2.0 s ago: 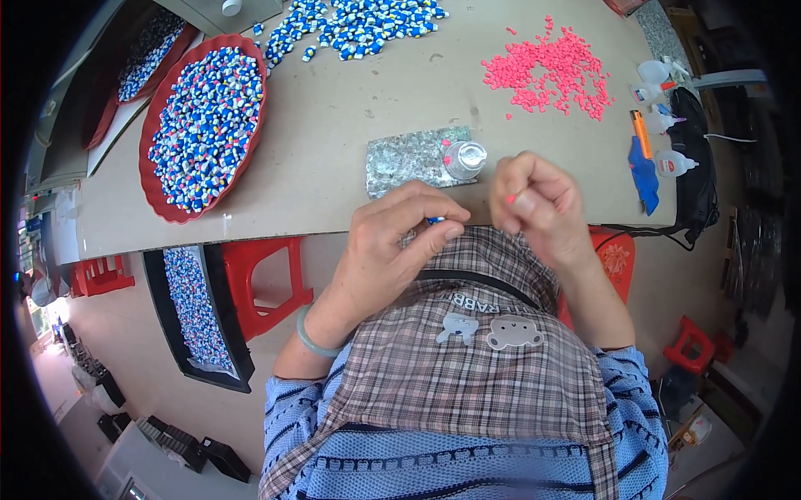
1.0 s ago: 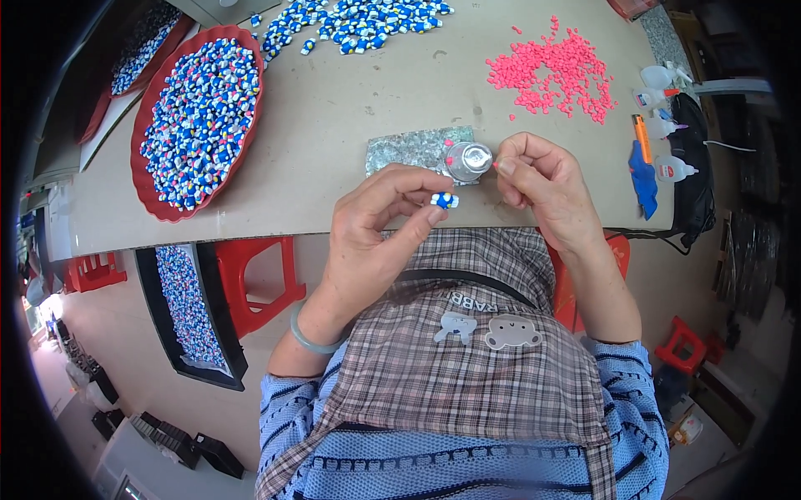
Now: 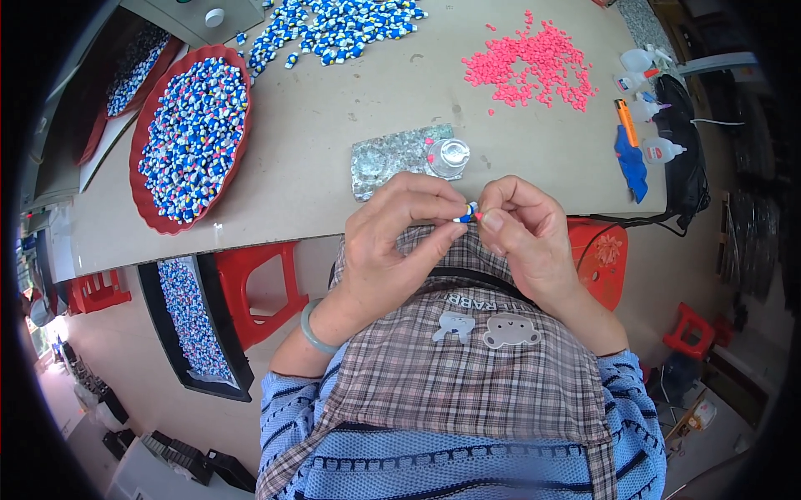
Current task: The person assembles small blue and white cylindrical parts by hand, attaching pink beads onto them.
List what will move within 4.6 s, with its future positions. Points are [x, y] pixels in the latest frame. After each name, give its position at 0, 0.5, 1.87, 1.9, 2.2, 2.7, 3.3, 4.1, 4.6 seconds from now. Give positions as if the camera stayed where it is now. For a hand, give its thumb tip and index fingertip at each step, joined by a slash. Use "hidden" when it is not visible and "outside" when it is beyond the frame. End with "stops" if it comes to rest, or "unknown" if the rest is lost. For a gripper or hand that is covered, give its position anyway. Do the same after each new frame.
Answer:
blue and white part: [467, 215] [472, 221] [451, 228] [451, 228] [427, 220] [442, 207] [389, 187] [374, 158] [299, 140]
small pink bead: [477, 216] [479, 221] hidden hidden [425, 223] [440, 210] [406, 187] [367, 162] hidden
left hand: [459, 227]/[455, 210] [464, 230]/[462, 216] [450, 238]/[441, 217] [449, 239]/[437, 217] [423, 224]/[401, 204] [430, 213]/[425, 197] [377, 196]/[375, 183] [358, 172]/[358, 151] [292, 149]/[295, 130]
right hand: [484, 217]/[483, 215] [483, 220]/[482, 218] [456, 242]/[494, 224] [454, 246]/[491, 226] [468, 264]/[491, 234] [462, 224]/[463, 197] [540, 146]/[526, 138] [631, 164]/[632, 157] [507, 115]/[502, 105]

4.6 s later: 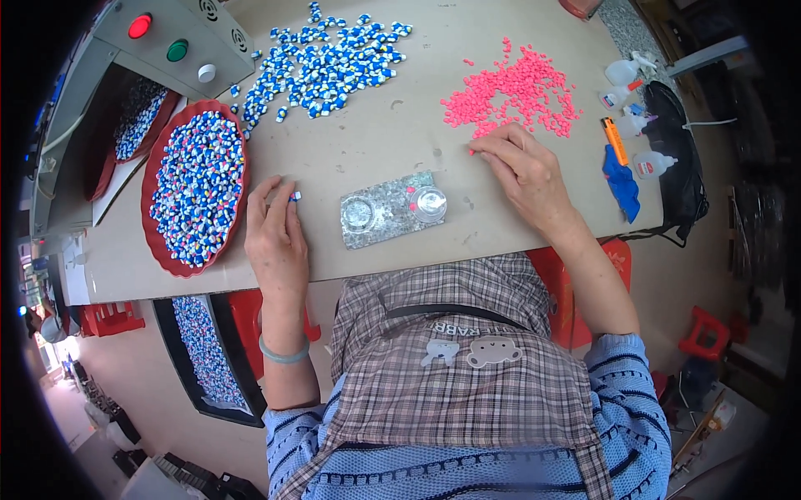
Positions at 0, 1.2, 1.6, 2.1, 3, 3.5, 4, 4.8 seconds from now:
blue and white part: hidden [334, 119] [337, 163] [371, 209] [396, 212] [399, 212] [401, 216] [433, 225]
small pink bead: hidden hidden hidden hidden [478, 191] [461, 202] [454, 206] [443, 226]
left hand: [290, 202]/[291, 185] [336, 126]/[339, 107] [343, 171]/[342, 149] [372, 221]/[380, 184] [385, 219]/[397, 192] [392, 223]/[398, 198] [399, 231]/[400, 201] [431, 237]/[429, 216]
right hand: [490, 154]/[483, 144] [536, 149]/[522, 124] [513, 164]/[509, 154] [491, 177]/[495, 169] [482, 191]/[476, 185] [464, 199]/[480, 179] [459, 201]/[476, 184] [450, 225]/[472, 201]

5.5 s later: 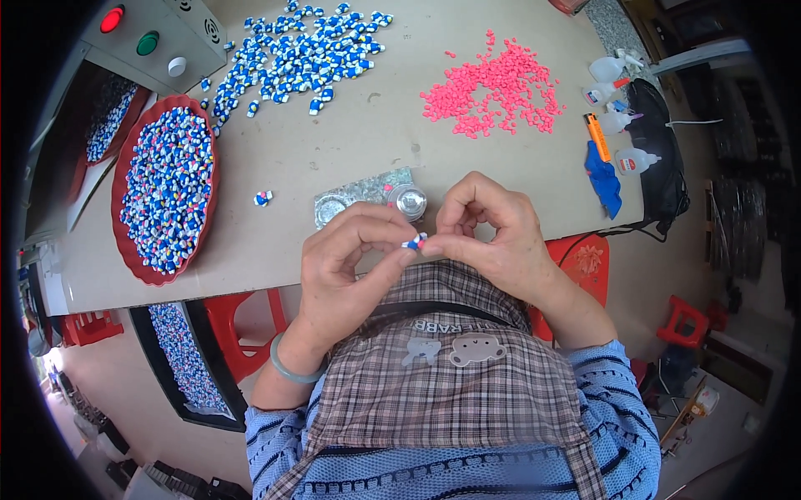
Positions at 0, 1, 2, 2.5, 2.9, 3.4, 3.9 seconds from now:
blue and white part: [414, 242] [269, 206] hidden hidden hidden hidden [258, 205]
blue and white part: [315, 107] [315, 107] [330, 92] [320, 128] [333, 165] [345, 180] [369, 197]
small pink bead: [421, 244] hidden hidden hidden hidden hidden [262, 206]
small pink bead: hidden hidden [467, 182] [461, 193] [456, 194] [439, 199] [436, 201]
left hand: [407, 249]/[405, 236] [259, 192]/[261, 176] [318, 107]/[318, 98] [324, 138]/[323, 124] [338, 171]/[334, 155] [347, 190]/[348, 170] [366, 211]/[364, 183]
right hand: [432, 238]/[454, 220] [495, 151]/[497, 144] [473, 183]/[470, 175] [465, 189]/[465, 181] [459, 194]/[464, 179] [442, 204]/[453, 179] [439, 207]/[449, 182]

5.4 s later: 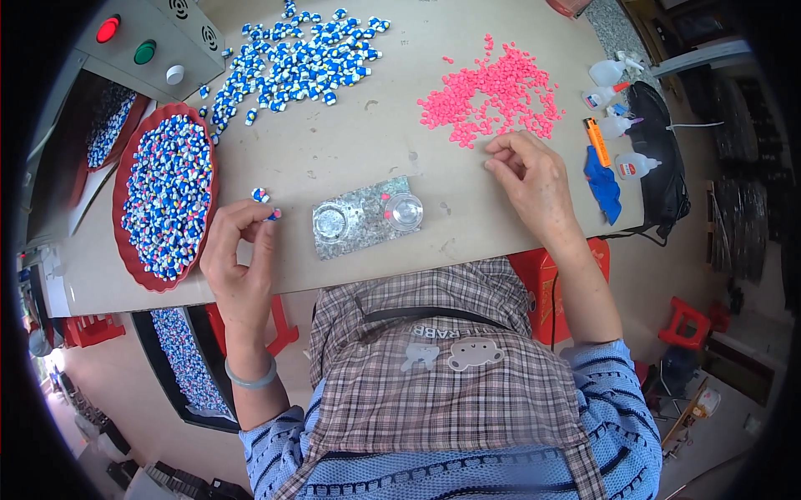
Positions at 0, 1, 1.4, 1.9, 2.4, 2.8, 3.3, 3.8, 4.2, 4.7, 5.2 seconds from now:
blue and white part: [273, 215] hidden hidden hidden hidden hidden [289, 197] stops
blue and white part: [329, 97] [338, 128] [343, 143] [350, 192] [356, 197] [359, 199] [361, 200] [369, 206] [401, 213] [405, 216] [286, 207]
small pink bead: hidden hidden [459, 176] [452, 185] [454, 182] [455, 183] [431, 208] [430, 211] [416, 214] [344, 209] [288, 207]
left hand: [270, 222]/[268, 214] [330, 103]/[333, 92] [331, 147]/[339, 133] [335, 197]/[344, 178] [349, 204]/[353, 185] [351, 204]/[355, 182] [357, 212]/[359, 183] [370, 218]/[369, 192] [401, 226]/[401, 203] [399, 223]/[402, 210] [284, 216]/[282, 204]
right hand: [487, 163]/[493, 154] [476, 165]/[480, 160] [463, 174]/[457, 169] [458, 182]/[446, 175] [460, 182]/[450, 172] [462, 179]/[459, 167] [434, 204]/[453, 177] [435, 207]/[458, 179] [426, 213]/[452, 179] [416, 208]/[441, 190] [494, 146]/[494, 138]

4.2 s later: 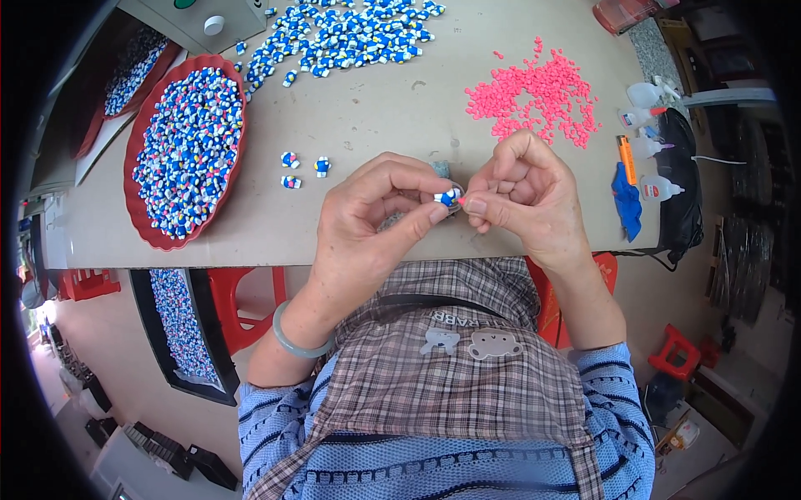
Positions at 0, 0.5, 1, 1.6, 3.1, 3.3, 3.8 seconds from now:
blue and white part: [448, 197] [450, 202] [315, 175] hidden hidden hidden [298, 178]
blue and white part: hidden hidden hidden hidden [402, 137] [405, 142] [418, 161]
small pink bead: [461, 201] [381, 185] [316, 175] hidden hidden hidden hidden
left hand: [443, 211]/[447, 187] [440, 208]/[446, 194] [309, 184]/[310, 171] [310, 111]/[311, 80] [405, 149]/[410, 119] [404, 154]/[411, 127] [424, 171]/[434, 152]
right hand: [471, 202]/[502, 171] [460, 195]/[488, 180] [534, 145]/[535, 136] [526, 145]/[532, 137] [511, 165]/[506, 156] [506, 175]/[499, 164] [498, 172]/[493, 163]

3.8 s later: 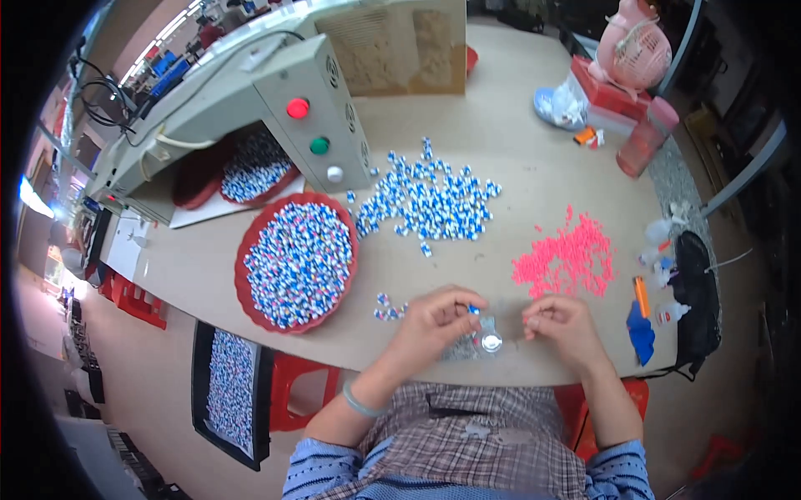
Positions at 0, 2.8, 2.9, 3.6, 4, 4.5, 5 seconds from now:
blue and white part: [473, 310] [464, 318] [464, 318] [487, 327] [492, 329] [491, 324] [403, 306]
small pink bead: [526, 321] [504, 336] [505, 337] [500, 331] [498, 331] [448, 319] [405, 308]
left hand: [477, 317]/[484, 305] [462, 324]/[471, 308] [462, 324]/[470, 308] [481, 337]/[484, 321] [488, 337]/[488, 325] [480, 333]/[484, 326] [395, 311]/[402, 301]
right hand: [528, 318]/[526, 312] [507, 338]/[521, 319] [507, 337]/[521, 319] [505, 332]/[524, 309] [503, 330]/[522, 311] [501, 326]/[517, 315] [549, 298]/[549, 290]

